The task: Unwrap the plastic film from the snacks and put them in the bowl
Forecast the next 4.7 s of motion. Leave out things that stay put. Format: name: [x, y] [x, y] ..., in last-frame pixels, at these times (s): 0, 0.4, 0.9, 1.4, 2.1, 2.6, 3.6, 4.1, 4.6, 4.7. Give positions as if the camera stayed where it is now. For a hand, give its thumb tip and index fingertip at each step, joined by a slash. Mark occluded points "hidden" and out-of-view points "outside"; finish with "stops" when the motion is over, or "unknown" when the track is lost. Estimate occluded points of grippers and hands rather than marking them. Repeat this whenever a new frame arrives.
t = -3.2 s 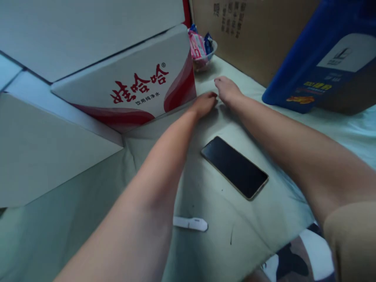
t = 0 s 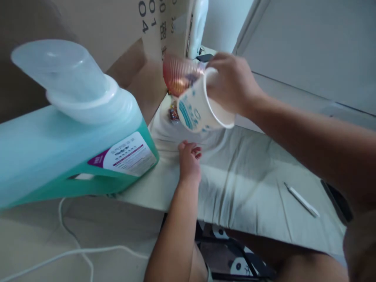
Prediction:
white paper cup with teal pattern: [204, 102] [273, 212] [292, 200] [270, 177] stops
pink translucent plastic bowl: [182, 76] [257, 157] [323, 165] stops
light blue Q snack packet: hidden [270, 158] [323, 174] [320, 173] [296, 166] [290, 164] [302, 159] [293, 142] [232, 150] [232, 150]
blue biscuit packet: hidden hidden hidden hidden hidden hidden hidden [344, 150] [230, 146] [230, 146]
yellow wrapped snack packets: hidden [241, 153] [289, 160] [289, 160] hidden hidden [330, 148] [344, 122] [214, 151] [214, 151]
left hand: [193, 145]/[187, 143] [225, 147]/[223, 147] [295, 211]/[287, 184] [260, 166]/[250, 163] unknown
right hand: [209, 90]/[203, 85] [276, 188]/[269, 192] [294, 187]/[287, 181] [330, 179]/[322, 171] [324, 173]/[317, 163] [314, 166]/[307, 158] [341, 159]/[330, 150] outside [343, 182]/[344, 164] [340, 186]/[339, 169]

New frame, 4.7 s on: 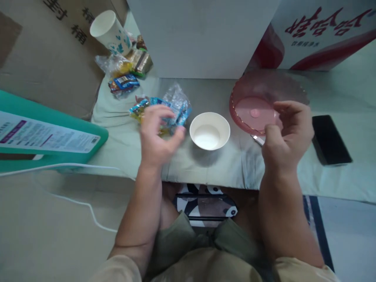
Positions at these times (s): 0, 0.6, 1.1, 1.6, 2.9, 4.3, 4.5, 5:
white utility knife: [258, 140] [258, 140] [264, 144] [253, 140] [226, 143] [216, 139] [213, 141] [246, 139]
light blue Q snack packet: [177, 110] [177, 110] [189, 118] [186, 118] [208, 141] [205, 131] [199, 125] [202, 140]
clear plastic film: [177, 102] [177, 102] [192, 113] [188, 115] [209, 140] [207, 132] [202, 127] [213, 147]
left hand: [180, 126]/[173, 115] [215, 136]/[211, 138] [191, 128]/[178, 119] [182, 121]/[174, 113] [211, 154]/[213, 144] [208, 137]/[195, 130] [197, 128]/[183, 125] [200, 138]/[188, 129]
right hand: [270, 124]/[271, 101] [258, 135]/[267, 120] [263, 146]/[269, 138] [248, 144]/[246, 143] [217, 147]/[217, 148] [215, 143]/[216, 158] [212, 147]/[216, 161] [247, 142]/[250, 139]

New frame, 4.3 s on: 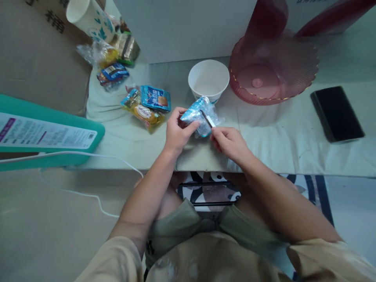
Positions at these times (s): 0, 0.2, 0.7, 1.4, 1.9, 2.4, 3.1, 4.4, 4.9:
white utility knife: [210, 123] [208, 126] [245, 121] [254, 120] stops
light blue Q snack packet: [199, 116] [192, 111] [197, 127] [203, 136] [207, 136] [203, 135] [200, 125] hidden [256, 78]
clear plastic film: [201, 118] [195, 112] [208, 134] [188, 128] [190, 144] [197, 160] [199, 145] [211, 143] [203, 137]
left hand: [202, 122]/[188, 116] [189, 113]/[175, 111] [194, 125]/[182, 116] [178, 110]/[171, 115] [166, 109]/[163, 117] [183, 152]/[179, 145] [174, 117]/[174, 124] [184, 125]/[178, 129] [182, 118]/[177, 127]
right hand: [209, 128]/[213, 144] [207, 132]/[213, 147] [246, 125]/[249, 122] [215, 147]/[213, 132] [215, 174]/[208, 181] [229, 148]/[221, 147] [222, 127]/[217, 122] unknown

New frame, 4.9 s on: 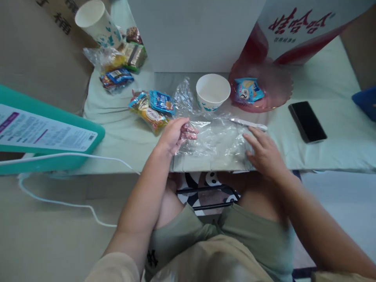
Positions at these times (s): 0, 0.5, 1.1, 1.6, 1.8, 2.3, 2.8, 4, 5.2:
clear plastic film: [210, 137] [202, 135] [220, 140] [219, 149] [212, 147] [211, 152] [214, 151] [219, 142] [220, 144]
left hand: [191, 120]/[187, 127] [182, 120]/[178, 126] [174, 119]/[173, 116] [199, 142]/[188, 142] [187, 144]/[183, 150] [181, 145]/[177, 155] [180, 143]/[177, 148] [204, 133]/[203, 122] [204, 130]/[200, 138]
right hand: [251, 147]/[242, 133] [239, 146]/[232, 134] [248, 133]/[248, 132] [248, 150]/[239, 144] [252, 149]/[242, 160] [240, 163]/[241, 144] [247, 158]/[255, 139] [221, 147]/[224, 147] [240, 129]/[231, 125]

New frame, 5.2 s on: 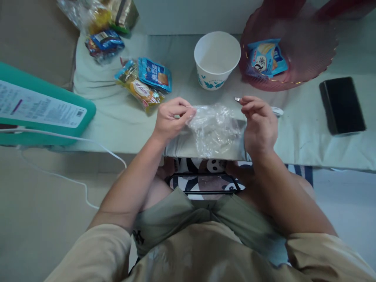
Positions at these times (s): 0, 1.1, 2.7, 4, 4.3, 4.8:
blue biscuit packet: [154, 74] [154, 74] hidden [200, 119] [198, 118] [182, 115]
clear plastic film: [216, 129] [213, 132] hidden [216, 63] stops
clear plastic film: hidden hidden hidden [204, 113] [197, 110] [182, 110]
left hand: [197, 110]/[193, 120] [197, 114]/[198, 120] [219, 67]/[221, 66] [207, 124]/[188, 98] [201, 121]/[198, 110] [176, 115]/[169, 100]
right hand: [244, 111]/[235, 106] [231, 124]/[230, 124] [235, 104]/[227, 104] [211, 126]/[206, 121] [209, 130]/[197, 124] [245, 115]/[247, 101]

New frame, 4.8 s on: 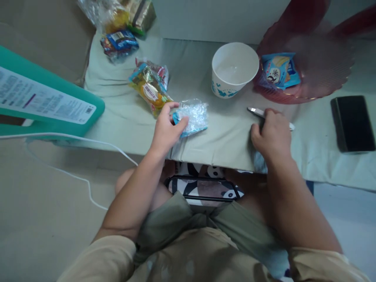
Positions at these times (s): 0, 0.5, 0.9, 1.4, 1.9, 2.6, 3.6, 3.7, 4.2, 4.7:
white utility knife: [267, 117] [237, 122] [225, 133] [251, 129] [266, 131] stops
blue biscuit packet: [190, 118] [206, 125] [208, 128] [208, 128] [215, 134] [223, 128] [224, 130] [221, 136] [222, 137] [226, 132]
clear plastic film: [193, 114] [210, 123] [211, 125] [210, 124] [194, 124] [205, 118] [207, 119] [210, 113] [207, 119] [206, 116]
left hand: [186, 119]/[180, 104] [204, 135]/[201, 108] [207, 137]/[202, 110] [208, 136]/[203, 116] [185, 109]/[185, 115] [192, 115]/[185, 107] [197, 128]/[196, 129] [197, 124]/[192, 122] [209, 137]/[203, 147] [209, 134]/[196, 144]
right hand: [255, 124]/[258, 110] [240, 125]/[231, 123] [225, 134]/[224, 137] [250, 131]/[253, 130] [220, 139]/[215, 120] [240, 152]/[234, 154] [243, 139]/[239, 143] [233, 151]/[228, 156] [212, 173]/[206, 172] [219, 134]/[219, 124]

